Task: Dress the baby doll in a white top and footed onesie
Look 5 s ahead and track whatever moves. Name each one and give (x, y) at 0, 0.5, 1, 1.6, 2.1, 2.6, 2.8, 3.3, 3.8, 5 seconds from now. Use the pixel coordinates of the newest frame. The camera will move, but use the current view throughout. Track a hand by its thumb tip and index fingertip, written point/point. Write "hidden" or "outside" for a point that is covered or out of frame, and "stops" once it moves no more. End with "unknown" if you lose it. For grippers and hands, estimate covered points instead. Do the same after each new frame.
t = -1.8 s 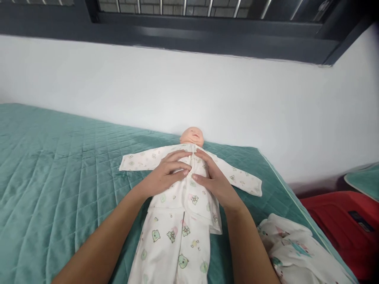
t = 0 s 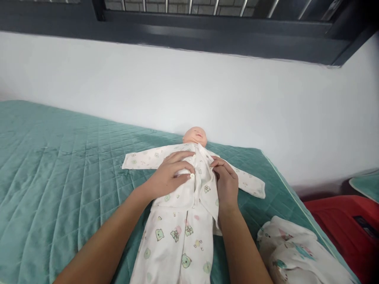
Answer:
baby doll: (191, 174) (191, 174) (191, 174) (191, 174) (191, 174) (191, 174) (191, 174) (191, 174) (186, 161) (196, 174)
white printed baby top: (189, 185) (189, 186) (217, 179) (221, 181) (218, 188) (219, 191) (220, 191) (219, 189) (157, 180) (162, 178)
left hand: (190, 175)/(194, 174) (196, 176)/(197, 174) (159, 144)/(158, 146) (154, 152)/(155, 153) (167, 155)/(171, 148) (158, 154)/(165, 145) (151, 153)/(159, 147) (156, 156)/(158, 147) (156, 160)/(154, 151) (152, 160)/(148, 155)
right hand: (216, 167)/(215, 168) (207, 161)/(210, 160) (219, 163)/(223, 159) (233, 170)/(229, 163) (219, 167)/(212, 157) (217, 169)/(220, 157) (217, 168)/(223, 159) (216, 160)/(216, 150) (156, 155)/(155, 149) (177, 148)/(172, 146)

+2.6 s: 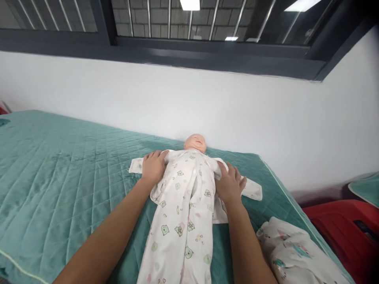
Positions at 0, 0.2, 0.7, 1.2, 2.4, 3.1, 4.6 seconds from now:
baby doll: (189, 174) (189, 174) (189, 174) (191, 166) (198, 176) (194, 175) (192, 161)
white printed baby top: (218, 193) (219, 194) (217, 191) (161, 183) (166, 181) (162, 183) (223, 197)
left hand: (162, 159)/(168, 151) (155, 158)/(162, 153) (159, 161)/(161, 153) (160, 165)/(158, 157) (156, 165)/(152, 161) (156, 161)/(159, 152) (219, 172)/(219, 171)
right hand: (216, 173)/(219, 162) (216, 172)/(222, 164) (214, 165)/(214, 155) (159, 160)/(158, 154) (178, 153)/(174, 151) (167, 160)/(168, 153) (226, 170)/(225, 168)

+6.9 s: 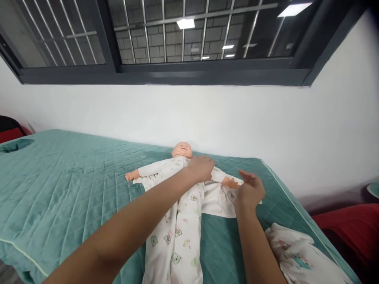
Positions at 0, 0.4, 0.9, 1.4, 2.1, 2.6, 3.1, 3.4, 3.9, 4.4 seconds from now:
baby doll: (178, 169) (185, 173) stops
white printed baby pants: (176, 229) (176, 229) (176, 229) (176, 207) (174, 214) (174, 220) (174, 231) (175, 235) (174, 238) (173, 231)
left hand: (211, 175)/(211, 167) (159, 175)/(162, 176) (171, 158)/(171, 157) (179, 162)/(178, 157) (177, 168)/(180, 169) (181, 171)/(177, 175) (170, 182)/(166, 190) (173, 192)/(166, 190) stops
right hand: (243, 183)/(245, 173) (201, 174)/(200, 179) (204, 170)/(201, 173) (200, 171)/(201, 174) (189, 176)/(194, 162) (186, 179)/(194, 180) (185, 184)/(193, 184) (189, 189)/(196, 191) (195, 197)/(199, 199) (193, 200)/(201, 197)

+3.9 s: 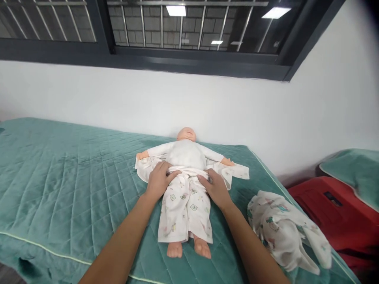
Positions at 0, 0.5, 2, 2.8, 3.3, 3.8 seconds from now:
white printed baby pants: (186, 205) (185, 201) (185, 214) (185, 218) (185, 234) outside
left hand: (178, 169)/(172, 170) (178, 171)/(172, 172) (176, 204)/(172, 193) (181, 258)/(176, 209) (168, 253)/(174, 230) unknown
right hand: (199, 175)/(201, 177) (196, 178)/(202, 176) (199, 218)/(200, 218) (195, 244)/(195, 236) (201, 249)/(200, 240) unknown

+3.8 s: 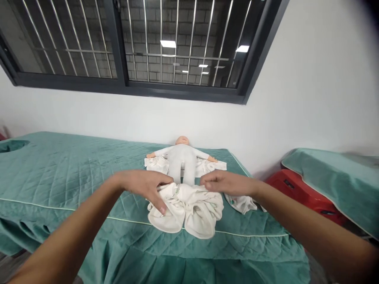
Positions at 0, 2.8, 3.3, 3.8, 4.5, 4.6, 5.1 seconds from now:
baby doll: (182, 156) (176, 150) (139, 143) (127, 145) (129, 150) stops
white printed baby top: (204, 166) (204, 166) (204, 166) (204, 166) (188, 165) (192, 165) (196, 174)
white printed baby pants: (186, 208) (156, 189) (156, 189) (156, 189) (163, 188) (173, 183) (184, 181)
left hand: (166, 210)/(168, 194) (172, 148)/(174, 153) (134, 144)/(137, 150) (117, 148)/(117, 154) (166, 176)/(169, 172) (173, 173)/(177, 169) (181, 165)/(184, 164)
right hand: (202, 187)/(208, 196) (178, 135)/(182, 142) unknown

